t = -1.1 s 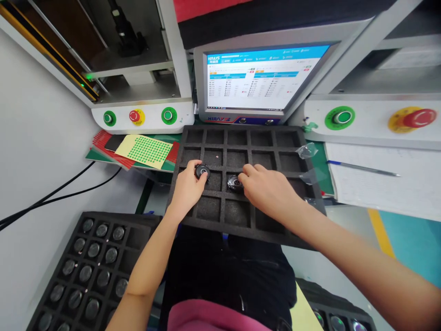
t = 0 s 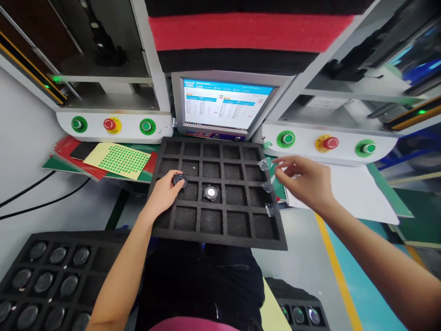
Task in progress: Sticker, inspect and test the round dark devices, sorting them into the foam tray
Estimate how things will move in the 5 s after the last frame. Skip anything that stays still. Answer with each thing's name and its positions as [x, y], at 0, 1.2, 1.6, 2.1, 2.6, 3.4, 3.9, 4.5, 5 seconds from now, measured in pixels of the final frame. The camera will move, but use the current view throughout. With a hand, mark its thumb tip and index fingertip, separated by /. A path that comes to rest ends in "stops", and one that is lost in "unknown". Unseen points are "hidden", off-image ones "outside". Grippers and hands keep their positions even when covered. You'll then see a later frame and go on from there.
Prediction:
round black watch body: [180, 180] [168, 213] [131, 214] [138, 170] [139, 159] [141, 158] [128, 160] [175, 226] [214, 239]
clear protective film: [277, 172] [287, 242] stops
small red sticker: hidden hidden hidden hidden hidden [155, 164] [145, 158] [198, 263] [227, 272]
left hand: [182, 182]/[184, 176] [171, 215]/[172, 195] [133, 211]/[136, 202] [141, 172]/[139, 166] [142, 159]/[139, 155] [143, 159]/[140, 155] [135, 158]/[129, 158] [181, 227]/[182, 221] [224, 234]/[234, 222]
right hand: [277, 166]/[276, 172] [256, 208]/[248, 193] [155, 162]/[157, 164] [154, 164]/[156, 162] [156, 162]/[158, 163] [154, 167]/[158, 164] [143, 158]/[151, 161] [194, 260]/[197, 271] [222, 265]/[225, 276]

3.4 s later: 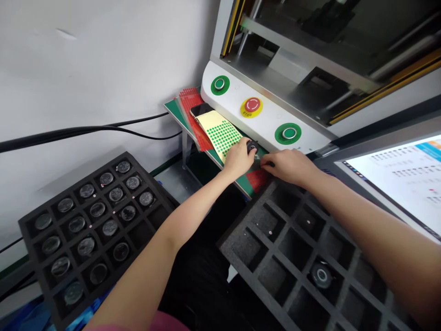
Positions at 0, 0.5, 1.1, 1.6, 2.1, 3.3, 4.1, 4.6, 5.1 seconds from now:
round black watch body: [252, 147] [253, 145] outside outside outside outside outside outside hidden
small red sticker: [261, 165] [310, 171] hidden hidden outside outside outside outside outside
left hand: [253, 149]/[252, 143] [260, 148]/[258, 145] outside outside outside outside outside outside outside
right hand: [259, 167]/[264, 166] [314, 172]/[311, 179] unknown

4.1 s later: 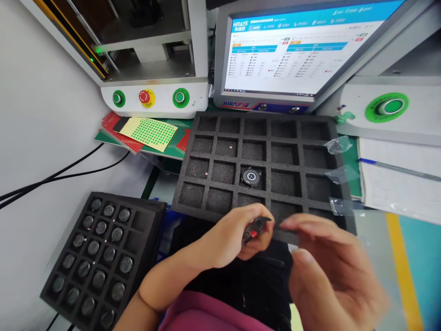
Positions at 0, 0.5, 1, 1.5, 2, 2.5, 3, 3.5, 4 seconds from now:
round black watch body: [256, 229] [264, 236] [295, 252] [300, 259] [292, 253] [286, 253] [261, 236] [207, 170] [203, 159]
small red sticker: [254, 234] [271, 236] [307, 255] hidden hidden hidden [269, 235] [214, 164] hidden
left hand: [266, 210]/[268, 233] [260, 214]/[286, 253] [295, 260]/[295, 264] [289, 260]/[295, 253] [275, 251]/[296, 237] [271, 253]/[291, 237] [260, 237]/[263, 241] [212, 175]/[214, 177] [190, 139]/[189, 143]
right hand: [291, 244]/[290, 233] [267, 236]/[269, 228] [316, 262]/[291, 243] [326, 263]/[307, 258] [326, 264]/[309, 255] [312, 262]/[297, 256] [273, 236]/[261, 232] [271, 211]/[267, 201] [193, 133]/[201, 137]

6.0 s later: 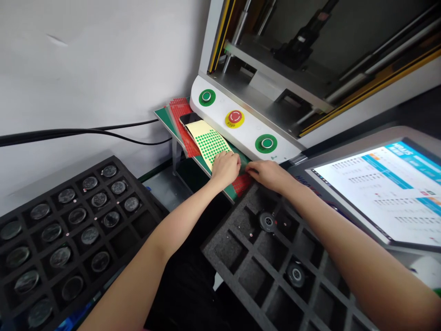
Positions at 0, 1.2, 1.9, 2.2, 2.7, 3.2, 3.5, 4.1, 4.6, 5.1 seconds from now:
round black watch body: [297, 274] [297, 274] [297, 274] [297, 274] [311, 270] outside outside outside outside outside
small red sticker: [247, 170] [358, 295] outside outside outside hidden hidden hidden hidden hidden
left hand: [239, 163]/[239, 166] [247, 170]/[241, 169] [259, 180]/[250, 177] [301, 232]/[295, 232] [306, 275]/[316, 267] outside outside unknown
right hand: [243, 173]/[246, 172] [369, 302]/[350, 296] outside outside outside outside unknown

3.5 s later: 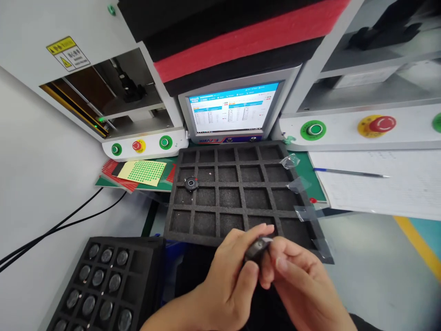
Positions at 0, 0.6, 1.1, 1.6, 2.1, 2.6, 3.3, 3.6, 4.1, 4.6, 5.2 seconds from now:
round black watch body: [257, 250] [259, 270] [261, 274] [263, 275] [259, 279] [251, 268] [240, 250] [248, 262] [254, 274] [260, 297] [255, 303]
small red sticker: hidden hidden [268, 283] [271, 286] [268, 292] [260, 278] [238, 248] [249, 258] [256, 274] hidden hidden
left hand: [259, 265]/[270, 229] [282, 324]/[264, 246] [285, 330]/[268, 246] outside/[271, 249] [283, 325]/[263, 252] [268, 318]/[259, 236] [247, 260]/[253, 246] [258, 271]/[264, 265] [266, 285]/[265, 284] [262, 301]/[276, 284] [257, 307]/[273, 283]
right hand: [271, 254]/[273, 269] [264, 265]/[271, 287] [263, 269]/[273, 298] [265, 273]/[269, 295] [265, 280]/[270, 303] [257, 266]/[265, 285] [261, 259]/[251, 240] [246, 258]/[236, 251] [260, 276]/[245, 266] [265, 285]/[262, 297] [265, 297]/[252, 303]

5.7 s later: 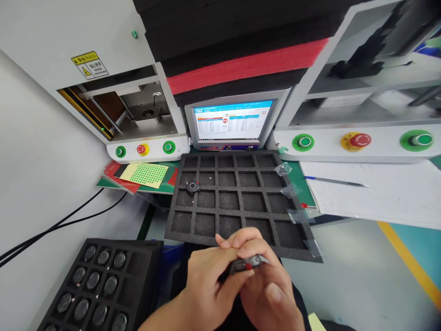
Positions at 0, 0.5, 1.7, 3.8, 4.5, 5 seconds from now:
round black watch body: [247, 264] [247, 262] [245, 258] hidden [254, 201] [254, 201]
round black watch body: hidden hidden hidden hidden [198, 201] [228, 215]
small red sticker: [248, 267] [247, 263] [245, 257] hidden hidden hidden
left hand: [254, 268]/[254, 267] [251, 267]/[255, 268] [250, 260]/[252, 265] unknown
right hand: [265, 278]/[240, 261] [252, 265]/[237, 258] [248, 258]/[236, 250] unknown

